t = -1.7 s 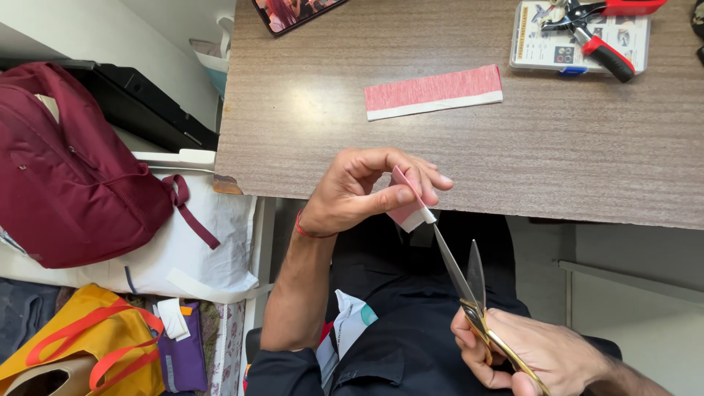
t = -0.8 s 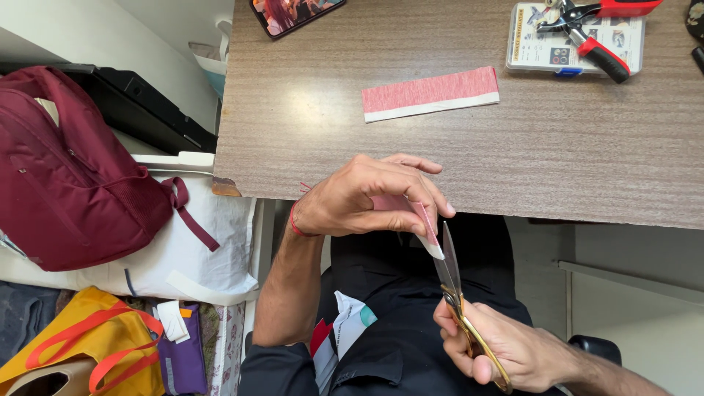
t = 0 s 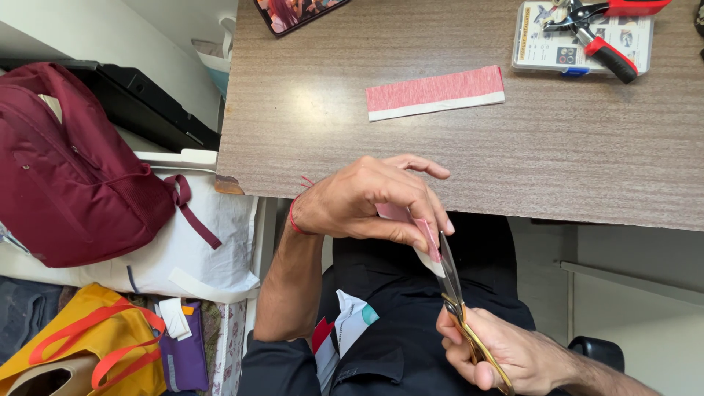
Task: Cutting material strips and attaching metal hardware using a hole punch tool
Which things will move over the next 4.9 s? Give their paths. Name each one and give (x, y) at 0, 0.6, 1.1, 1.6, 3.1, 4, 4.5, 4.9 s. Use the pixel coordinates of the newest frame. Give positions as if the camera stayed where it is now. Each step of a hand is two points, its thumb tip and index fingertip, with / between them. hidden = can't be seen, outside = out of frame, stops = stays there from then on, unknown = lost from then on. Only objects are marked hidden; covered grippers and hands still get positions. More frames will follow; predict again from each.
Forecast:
gold-handled scissors: (456, 308) (450, 309) (449, 308) (447, 308) (640, 143) (654, 148) stops
red and white fabric strip with pink back: (425, 240) (424, 249) (425, 250) (422, 251) (323, 113) stops
pink fabric strip with white edge: (436, 93) (436, 93) (436, 93) (436, 93) (436, 93) (382, 57) (362, 68) (362, 68)
clear plastic box of snap fasteners: (582, 40) (582, 40) (582, 40) (582, 40) (582, 40) (582, 40) (572, 47) (553, 68)
left hand: (425, 250)/(427, 244) (420, 262)/(431, 258) (420, 263)/(423, 251) (417, 262)/(426, 262) (288, 69)/(283, 71) (368, 101)/(355, 93) (526, 108)/(549, 2) (499, 115)/(521, 21)
right hand: (486, 380)/(461, 350) (468, 382)/(458, 351) (469, 383)/(456, 352) (463, 380)/(453, 351) (648, 183)/(655, 157) (661, 145)/(697, 82) unknown

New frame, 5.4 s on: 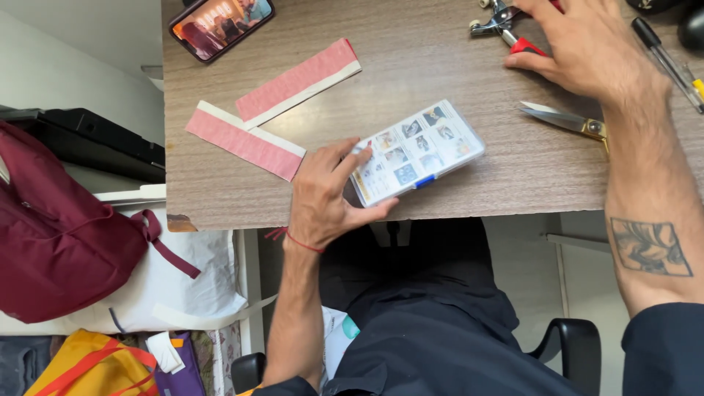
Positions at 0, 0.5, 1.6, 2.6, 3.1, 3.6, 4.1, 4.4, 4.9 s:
clear plastic box of snap fasteners: (416, 153) (413, 154) (417, 164) (425, 160) (418, 159) (431, 133) (434, 116) (432, 106) (431, 90)
red and black snap pliers: (515, 27) (514, 28) (514, 28) (514, 28) (514, 28) (514, 28) (514, 28) (516, 25) (532, 22)
left hand: (395, 200)/(368, 153) (392, 200)/(368, 156) (393, 209)/(370, 166) (386, 192)/(376, 150) (347, 113)/(323, 67) (375, 83)/(355, 41) (411, 166)/(410, 128) (400, 148)/(401, 110) (411, 94)/(405, 82)
right hand: (508, 61)/(518, 3) (416, 183)/(419, 175) (428, 199)/(423, 190) (432, 171)/(436, 163) (449, 191)/(460, 181) (471, 152)/(478, 149) (501, 82)/(512, 45) (505, 60)/(531, 12) (501, 53)/(514, 30)

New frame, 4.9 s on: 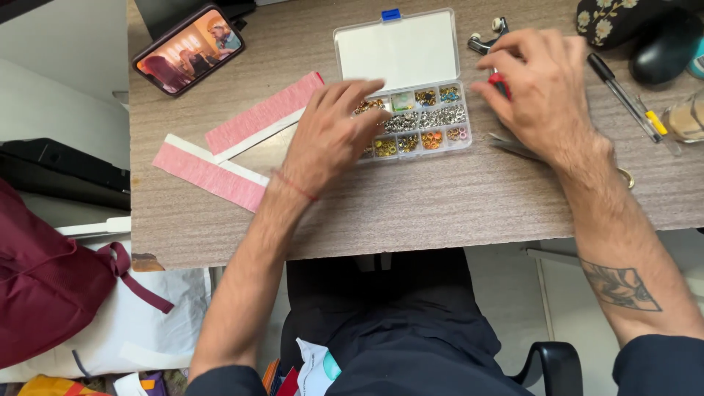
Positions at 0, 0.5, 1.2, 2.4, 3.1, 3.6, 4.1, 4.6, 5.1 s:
red and black snap pliers: (500, 61) (467, 73) stops
left hand: (387, 127)/(381, 115) (382, 103)/(367, 105) (360, 127)/(376, 127) (358, 77)/(354, 74) (362, 87)/(357, 89) (362, 83)/(357, 89) (370, 95)/(365, 94) (432, 179)/(422, 179) (438, 174)/(422, 184)
right hand: (474, 86)/(484, 64) (412, 133)/(421, 119) (411, 128)/(411, 119) (427, 88)/(429, 79) (462, 100)/(451, 94) (455, 122)/(444, 110) (453, 111)/(450, 104) (465, 116)/(464, 109) (478, 57)/(479, 52)

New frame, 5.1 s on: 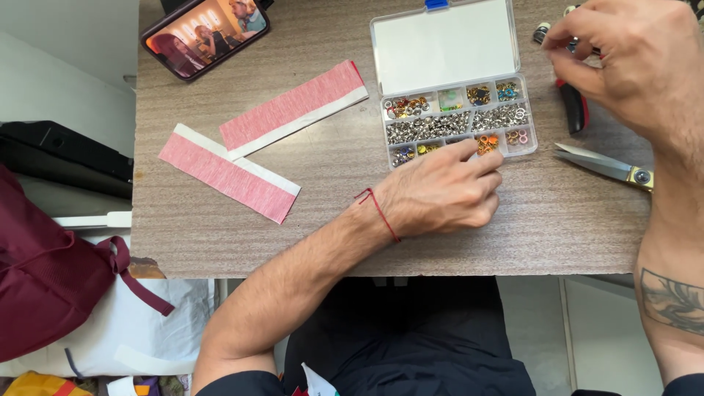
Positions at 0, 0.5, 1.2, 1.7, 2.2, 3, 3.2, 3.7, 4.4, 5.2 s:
red and white fabric strip with pink back: (229, 174) (229, 174) (229, 174) (229, 174) (229, 174) (229, 174) (229, 174) (229, 174) (224, 214) (203, 236)
red and black snap pliers: (572, 82) (598, 57) (580, 61) (594, 47) outside hidden outside hidden outside outside
left hand: (492, 189)/(469, 200) (485, 191)/(462, 206) (502, 201)/(456, 178) (500, 194)/(458, 167) (497, 186)/(445, 162) outside outside outside (279, 237)/(269, 223) (202, 274)/(192, 267)
right hand: (547, 53)/(550, 47) (595, 30)/(599, 31) (582, 56)/(585, 49) (614, 38)/(612, 30) outside/(679, 59) outside outside outside (545, 374)/(542, 363) (546, 365)/(545, 354)

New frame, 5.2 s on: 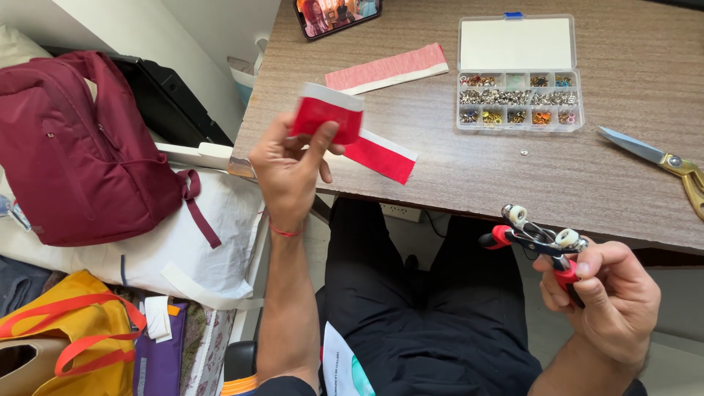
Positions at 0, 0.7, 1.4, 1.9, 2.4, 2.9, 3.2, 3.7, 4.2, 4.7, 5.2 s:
red and white fabric strip with pink back: (328, 114) (380, 156) (366, 141) (385, 151) (398, 174) (413, 176) stops
red and black snap pliers: (536, 243) (525, 238) (520, 238) (521, 236) (519, 235) (492, 234) (444, 251) (461, 307) (476, 320) (476, 322) (476, 327)
left hand: (333, 126)/(324, 123) (347, 148)/(341, 145) (341, 160)/(320, 174) (370, 178)/(353, 196) (368, 177)/(338, 187) (426, 232)/(408, 184) (435, 260)/(450, 228) (447, 296)/(468, 292) (459, 296)/(462, 309) (460, 298)/(471, 312) (462, 302)/(465, 314)
right hand: (582, 279)/(582, 276) (569, 273)/(571, 271) (563, 273)/(564, 270) (564, 273)/(564, 269) (561, 272)/(562, 268) (533, 271)/(534, 266) (490, 275)/(486, 270) (502, 273)/(502, 267) (475, 290)/(477, 283) (475, 288)/(486, 284) (469, 301)/(483, 290)

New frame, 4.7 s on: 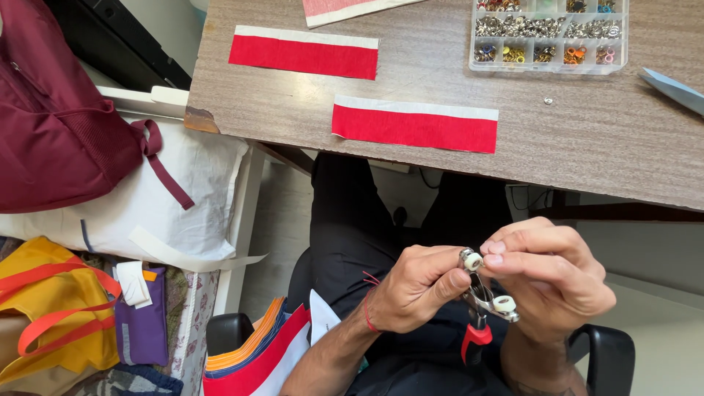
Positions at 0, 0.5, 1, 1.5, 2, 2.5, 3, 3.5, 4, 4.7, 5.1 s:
red and black snap pliers: (480, 301) (481, 308) (490, 315) (491, 320) (485, 318) (465, 310) (456, 299) (448, 243) (438, 230) (457, 238) (455, 245)
small silver snap piece: (548, 100) (548, 100) (548, 100) (548, 100) (548, 100) (548, 100) (548, 100) (545, 102) (538, 179) hidden hidden
left hand: (464, 277)/(472, 287) (467, 283)/(466, 290) (479, 296)/(465, 296) (483, 303)/(470, 299) (479, 299)/(454, 299) (455, 279)/(451, 302) (442, 265)/(465, 289) (428, 246)/(447, 226) (440, 247)/(438, 224) (458, 259)/(471, 248) (463, 264)/(472, 266)
right hand: (482, 264)/(494, 259) (473, 279)/(491, 268) (494, 303)/(497, 288) (490, 307)/(513, 291) (487, 299)/(507, 268) (468, 283)/(479, 257) (502, 227)/(515, 209) (544, 111)/(550, 98) (541, 179)/(540, 177) (489, 240)/(513, 240) (496, 260)/(488, 235)

